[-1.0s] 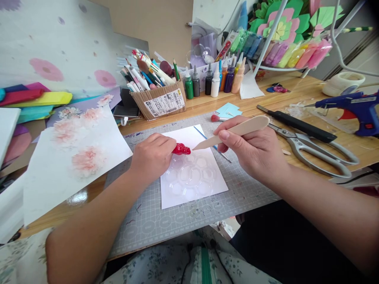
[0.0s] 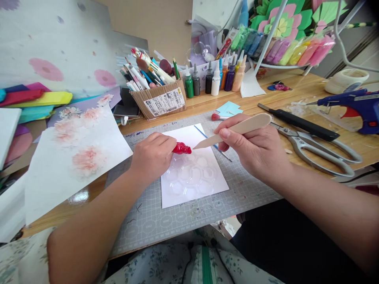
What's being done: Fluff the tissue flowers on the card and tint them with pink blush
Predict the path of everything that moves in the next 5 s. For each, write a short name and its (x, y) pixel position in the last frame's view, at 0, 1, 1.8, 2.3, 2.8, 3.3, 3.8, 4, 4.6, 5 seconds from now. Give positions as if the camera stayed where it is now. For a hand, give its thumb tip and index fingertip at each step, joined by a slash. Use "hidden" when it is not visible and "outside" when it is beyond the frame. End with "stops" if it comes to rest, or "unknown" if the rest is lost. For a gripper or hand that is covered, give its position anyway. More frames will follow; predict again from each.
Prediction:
red paint bottle: (180, 148) (180, 148) (180, 148) (179, 147) (178, 145) (178, 145) (177, 144) (177, 144) (173, 146) (178, 164)
flat wooden spatula: (233, 131) (234, 131) (235, 130) (235, 130) (235, 130) (235, 129) (233, 130) (233, 129) (244, 119) (245, 120)
left hand: (172, 146)/(177, 150) (171, 146)/(177, 149) (171, 146)/(176, 149) (171, 146)/(176, 147) (174, 149)/(175, 145) (174, 148)/(176, 144) (172, 147)/(177, 142) (171, 146)/(177, 140) (180, 153)/(175, 139) (178, 171)/(188, 155)
right hand: (220, 130)/(220, 148) (219, 129)/(218, 145) (221, 130)/(222, 148) (221, 129)/(219, 146) (221, 129)/(220, 145) (221, 128)/(219, 140) (220, 128)/(218, 143) (220, 128)/(220, 142) (243, 115)/(245, 114) (247, 113)/(252, 112)

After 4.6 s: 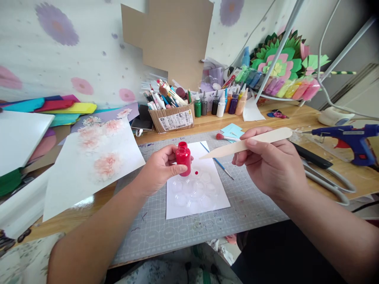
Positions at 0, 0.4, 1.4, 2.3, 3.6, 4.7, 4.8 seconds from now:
red paint bottle: (184, 159) (191, 175) (188, 164) (193, 166) (195, 175) (196, 172) (196, 171)
flat wooden spatula: (246, 144) (246, 145) (226, 147) (237, 160) (236, 164) (223, 157) (231, 154)
translucent nozzle cap: hidden hidden hidden (210, 155) (213, 172) (208, 171) (212, 168)
left hand: (189, 167)/(185, 154) (190, 182)/(197, 169) (181, 160)/(190, 156) (191, 174)/(191, 155) (195, 185)/(201, 165) (195, 180)/(199, 165) (195, 180)/(198, 164)
right hand: (245, 141)/(246, 140) (247, 140)/(252, 140) (223, 152)/(222, 148) (202, 165)/(202, 150) (208, 178)/(210, 176) (205, 165)/(210, 172) (204, 174)/(205, 167)

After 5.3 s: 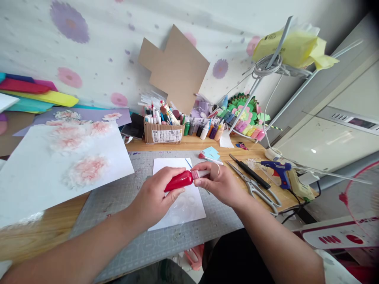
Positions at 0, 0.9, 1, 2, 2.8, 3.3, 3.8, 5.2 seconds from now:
red paint bottle: (179, 181) (188, 135) stops
flat wooden spatula: (218, 169) hidden hidden hidden hidden hidden hidden (220, 150)
translucent nozzle cap: (200, 174) (190, 126) stops
orange paint bottle: (210, 131) (210, 131) (210, 131) (210, 131) (210, 131) (210, 131) (210, 131) (175, 175)
left hand: (182, 188)/(184, 173) (163, 170)/(166, 163) (163, 170)/(166, 163) (162, 169)/(165, 168) (160, 169)/(157, 182) (161, 169)/(157, 181) (160, 169)/(156, 182) (181, 185)/(178, 167)
right hand: (192, 184)/(193, 176) (189, 120)/(190, 122) (192, 116)/(194, 122) (201, 116)/(204, 113) (206, 122)/(208, 120) unknown

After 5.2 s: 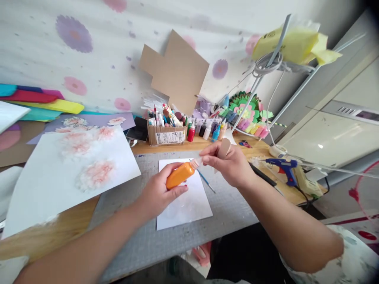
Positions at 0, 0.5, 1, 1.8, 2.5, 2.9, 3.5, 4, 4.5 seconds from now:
flat wooden spatula: (224, 149) (211, 167) (208, 163) (216, 173) (211, 176) (218, 168) (219, 166) stops
orange paint bottle: (180, 175) (180, 184) (180, 181) (182, 193) (175, 187) (169, 181) (161, 181) (158, 179) (157, 178)
translucent nozzle cap: (197, 163) (200, 174) (198, 168) (204, 179) (200, 178) (203, 170) (209, 170) stops
left hand: (187, 185)/(183, 167) (192, 194)/(179, 191) (189, 189)/(179, 187) (198, 210)/(187, 205) (192, 192)/(186, 193) (183, 188)/(179, 184) (163, 177)/(171, 175) (158, 178)/(165, 175) (158, 178)/(164, 176)
right hand: (201, 158)/(203, 158) (184, 177)/(192, 178) (181, 168)/(190, 172) (192, 191)/(196, 186) (194, 190)/(194, 184) (199, 177)/(196, 172) (205, 175)/(202, 171) stops

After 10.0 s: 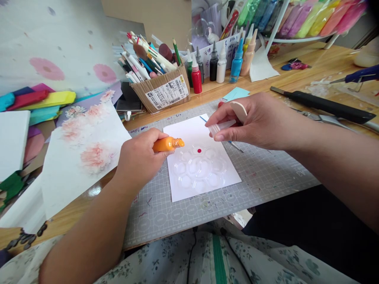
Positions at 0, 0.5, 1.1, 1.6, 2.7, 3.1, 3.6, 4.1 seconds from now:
left hand: (170, 148)/(168, 141) (164, 149)/(168, 144) (164, 150)/(168, 145) (169, 149)/(169, 144) (162, 150)/(172, 145) stops

